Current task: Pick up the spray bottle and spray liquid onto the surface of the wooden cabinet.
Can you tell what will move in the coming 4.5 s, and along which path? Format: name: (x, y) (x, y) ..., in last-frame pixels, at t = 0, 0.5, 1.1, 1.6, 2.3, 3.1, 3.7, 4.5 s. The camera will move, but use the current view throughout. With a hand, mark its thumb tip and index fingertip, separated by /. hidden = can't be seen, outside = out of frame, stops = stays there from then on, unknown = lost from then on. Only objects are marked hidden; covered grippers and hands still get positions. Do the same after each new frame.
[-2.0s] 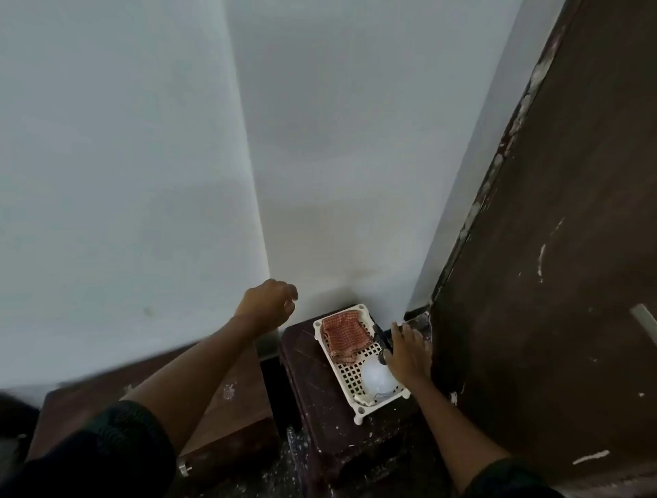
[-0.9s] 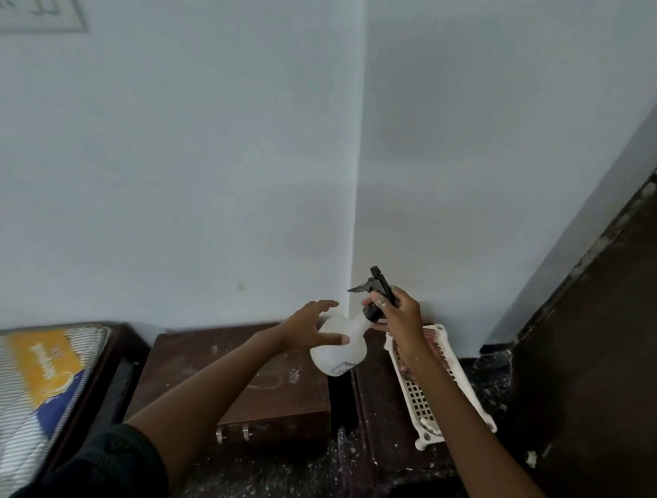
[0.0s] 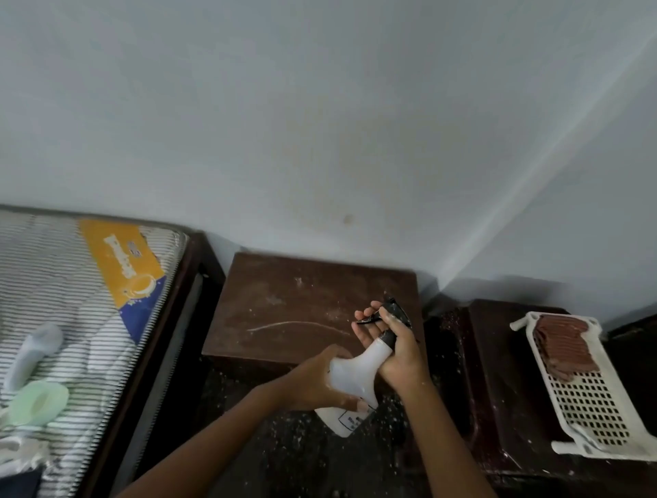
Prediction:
white spray bottle with black trigger: (356, 375) (392, 386) (377, 401) (326, 393) (297, 416) (387, 440) (425, 378) (375, 352)
left hand: (365, 406)/(356, 360) (390, 395)/(388, 383) (383, 416)/(377, 391) (331, 408)/(328, 382) (304, 426)/(298, 397) (392, 453)/(395, 432) (354, 376)/(351, 359) (265, 382)/(257, 352)
right hand: (375, 312)/(371, 307) (416, 339)/(406, 342) (394, 346)/(385, 353) (331, 333)/(324, 341) (274, 357)/(274, 368) (401, 380)/(395, 391) (437, 320)/(429, 331) (353, 294)/(354, 308)

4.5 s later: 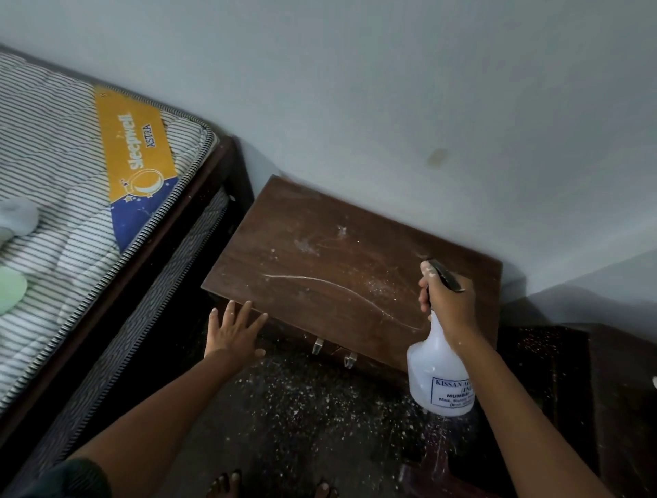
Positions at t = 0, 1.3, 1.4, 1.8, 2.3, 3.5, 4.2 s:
white spray bottle with black trigger: (439, 361) (303, 407) (309, 418) (376, 491) outside outside outside
left hand: (266, 345)/(266, 305) (194, 349)/(201, 304) (197, 352)/(204, 306) (247, 369)/(265, 323) (325, 416)/(352, 373) (335, 378)/(340, 329) (325, 372)/(340, 332)
right hand: (422, 264)/(418, 285) (260, 317)/(267, 332) (270, 326)/(277, 343) (352, 374)/(353, 399) (522, 481)/outside (409, 457)/(403, 459) (434, 470)/(423, 476)

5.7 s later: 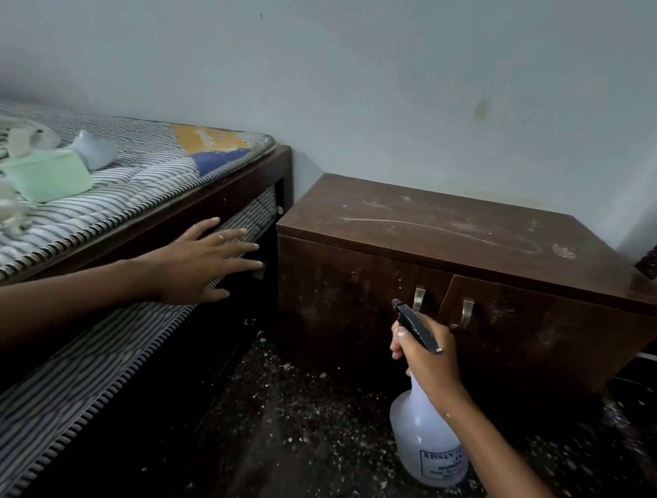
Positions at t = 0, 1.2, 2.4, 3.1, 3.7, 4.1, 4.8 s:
white spray bottle with black trigger: (424, 423) (462, 477) (533, 483) outside outside outside outside
left hand: (229, 292)/(262, 261) (257, 340)/(278, 327) (417, 375)/(412, 357) (458, 381)/(453, 365) (458, 397)/(454, 390) (466, 409)/(464, 407) (468, 409)/(464, 393)
right hand: (396, 327)/(392, 337) (384, 399)/(402, 417) (477, 362)/(485, 380) (527, 386)/(529, 406) (579, 448)/(590, 465) (639, 456)/(645, 478) (601, 417)/(612, 442)

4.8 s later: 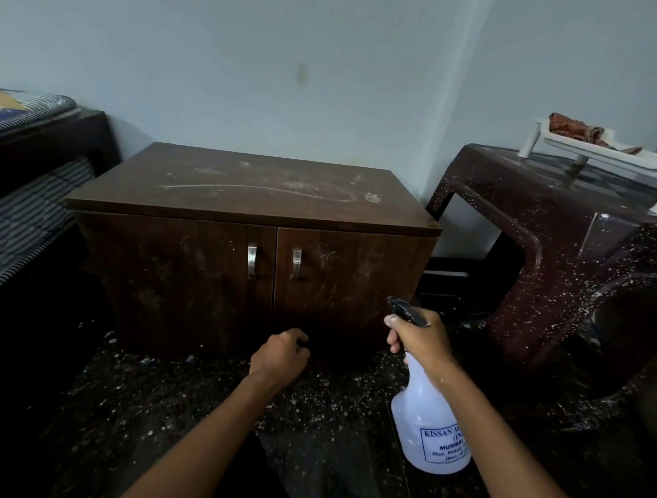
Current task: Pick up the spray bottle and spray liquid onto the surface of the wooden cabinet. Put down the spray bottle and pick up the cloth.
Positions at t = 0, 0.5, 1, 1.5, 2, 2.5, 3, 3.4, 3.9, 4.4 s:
white spray bottle with black trigger: (425, 413) (416, 405) (379, 310) outside hidden hidden outside outside outside outside
red checkered cloth: (579, 130) (579, 130) (579, 130) (579, 130) (579, 130) (579, 130) (579, 130) (579, 130) (579, 130) (593, 131)
left hand: (305, 344)/(306, 332) (301, 340)/(303, 329) (380, 360)/(377, 295) outside unknown
right hand: (388, 318)/(390, 333) (403, 306)/(400, 320) (373, 233)/(371, 224) outside unknown

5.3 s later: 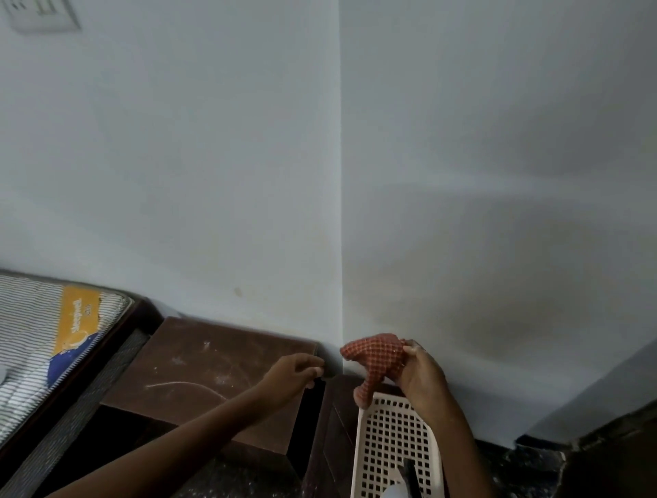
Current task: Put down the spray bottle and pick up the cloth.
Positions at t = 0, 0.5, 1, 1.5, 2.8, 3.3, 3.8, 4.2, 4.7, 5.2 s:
red checkered cloth: (376, 361) (265, 344) (58, 338) outside outside outside (35, 375) (10, 340) outside (92, 308)
left hand: (319, 366)/(331, 365) (236, 302)/(251, 305) outside/(9, 304) outside outside outside outside outside outside (91, 280)/(117, 290)
right hand: (402, 350)/(389, 343) (297, 331)/(295, 334) (99, 303)/(99, 317) outside outside outside (84, 331)/(100, 312) (62, 322)/(62, 264) (41, 257)/(37, 257) (100, 260)/(97, 273)

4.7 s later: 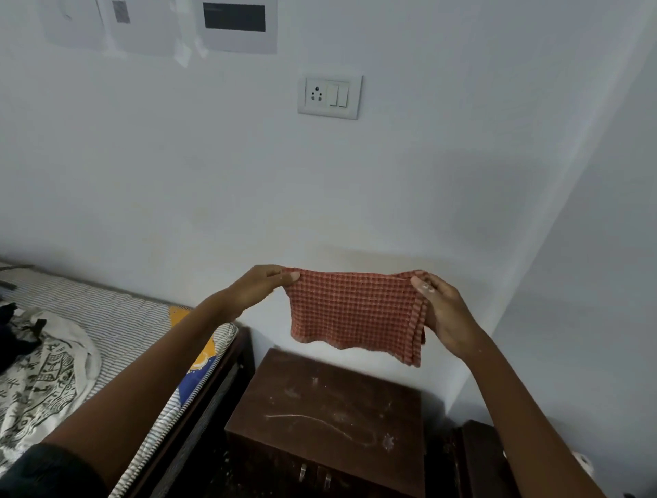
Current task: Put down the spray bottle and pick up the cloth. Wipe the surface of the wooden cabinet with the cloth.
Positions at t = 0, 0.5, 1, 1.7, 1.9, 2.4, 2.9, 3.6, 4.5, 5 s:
red checkered cloth: (357, 312) (391, 327) (425, 386) (391, 440) (391, 435) (384, 452) (391, 434) (390, 423) (379, 418) (393, 399)
left hand: (298, 274)/(304, 281) (383, 304)/(394, 314) (410, 367)/(414, 364) (349, 454)/(334, 414) (351, 444)/(332, 411) (348, 451)/(332, 410) stops
right hand: (410, 282)/(399, 282) (421, 290)/(408, 299) (455, 372)/(429, 372) (387, 446)/(407, 440) (383, 425)/(401, 424) (364, 447)/(371, 428) (374, 419)/(384, 407) (373, 410)/(381, 399) (362, 417)/(364, 400) (376, 387)/(384, 379)

